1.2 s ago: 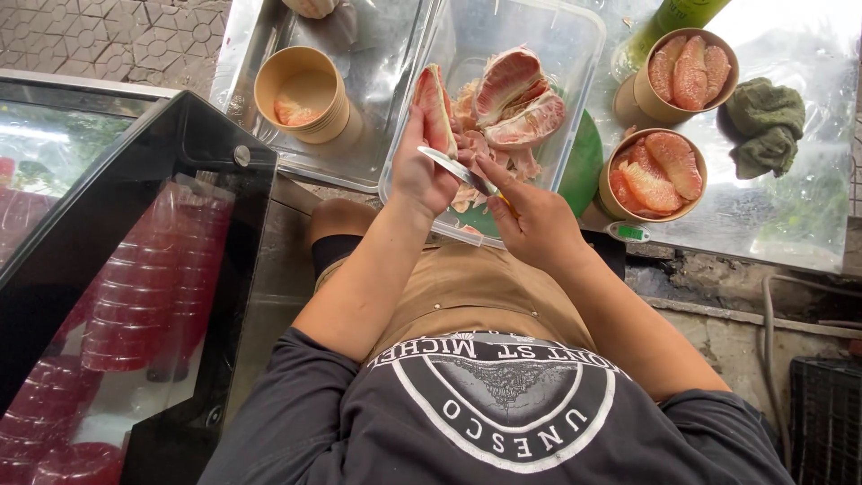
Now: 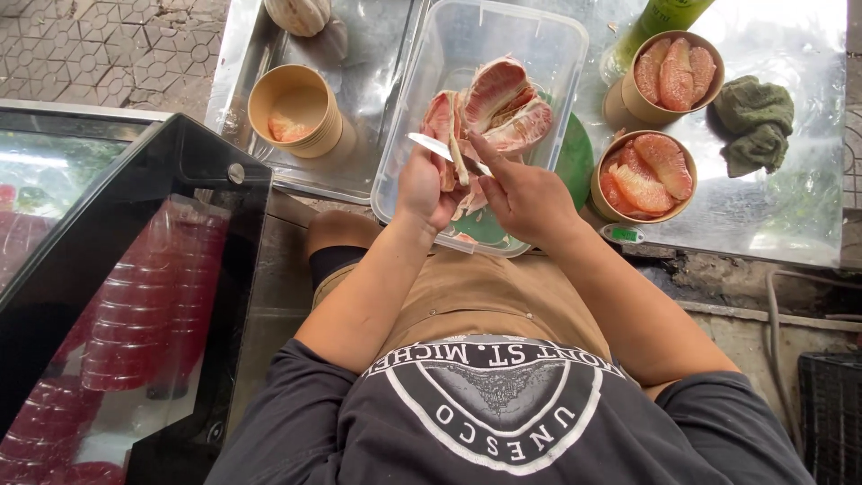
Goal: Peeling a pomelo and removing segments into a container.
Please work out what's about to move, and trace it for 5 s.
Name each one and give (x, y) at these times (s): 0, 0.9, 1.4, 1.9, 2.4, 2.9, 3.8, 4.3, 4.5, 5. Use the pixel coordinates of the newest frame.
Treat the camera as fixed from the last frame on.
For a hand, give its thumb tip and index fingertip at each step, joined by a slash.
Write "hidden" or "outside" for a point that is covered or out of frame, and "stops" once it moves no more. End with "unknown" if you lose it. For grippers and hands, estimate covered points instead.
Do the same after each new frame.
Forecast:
yellow-handled knife: (469, 162) (462, 100) (465, 156) (479, 167) (487, 178) (489, 184) (490, 132) (485, 140) (493, 135) (517, 161)
pink pomelo segment: (443, 135) (455, 145) (431, 161) (404, 127) (410, 131) (413, 136) (447, 141) (448, 136) (443, 136) (411, 122)
left hand: (428, 131)/(455, 137) (438, 140)/(465, 133) (408, 147)/(441, 131) (384, 128)/(391, 111) (396, 135)/(394, 116) (398, 140)/(398, 120) (421, 135)/(450, 119) (455, 138)/(452, 118) (433, 131)/(447, 109) (368, 110)/(406, 96)
right hand: (484, 180)/(472, 127) (478, 126)/(472, 100) (472, 146)/(477, 176) (490, 177)/(472, 159) (509, 194)/(476, 156) (512, 196)/(472, 161) (467, 155)/(467, 155) (468, 144)/(469, 134) (466, 143)/(460, 139) (495, 148)/(495, 150)

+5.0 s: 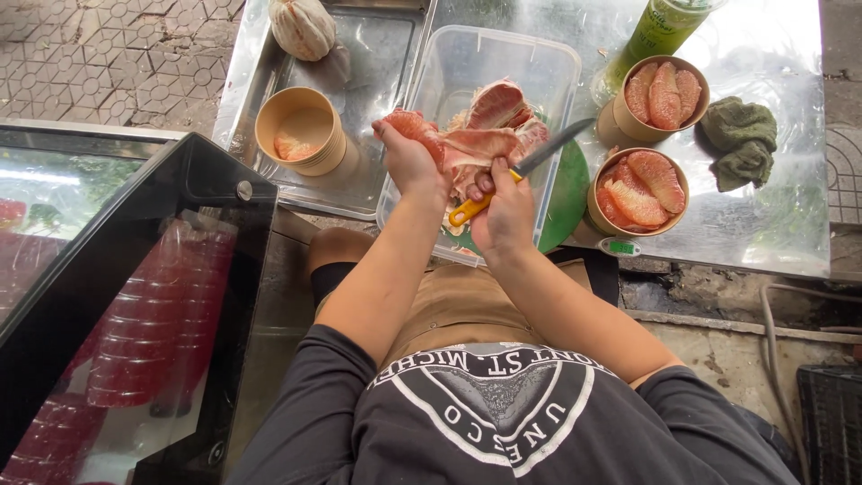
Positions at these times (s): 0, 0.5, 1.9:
yellow-handled knife: (516, 172) (553, 169) (466, 220)
pink pomelo segment: (414, 135) (345, 88) (452, 137)
pale pomelo membrane: (477, 151) (503, 156) hidden
left hand: (373, 123)/(409, 110) (298, 86)/(335, 65) (442, 127)/(451, 103)
right hand: (495, 160)/(494, 161) (525, 168)/(524, 166) (463, 152)/(467, 135)

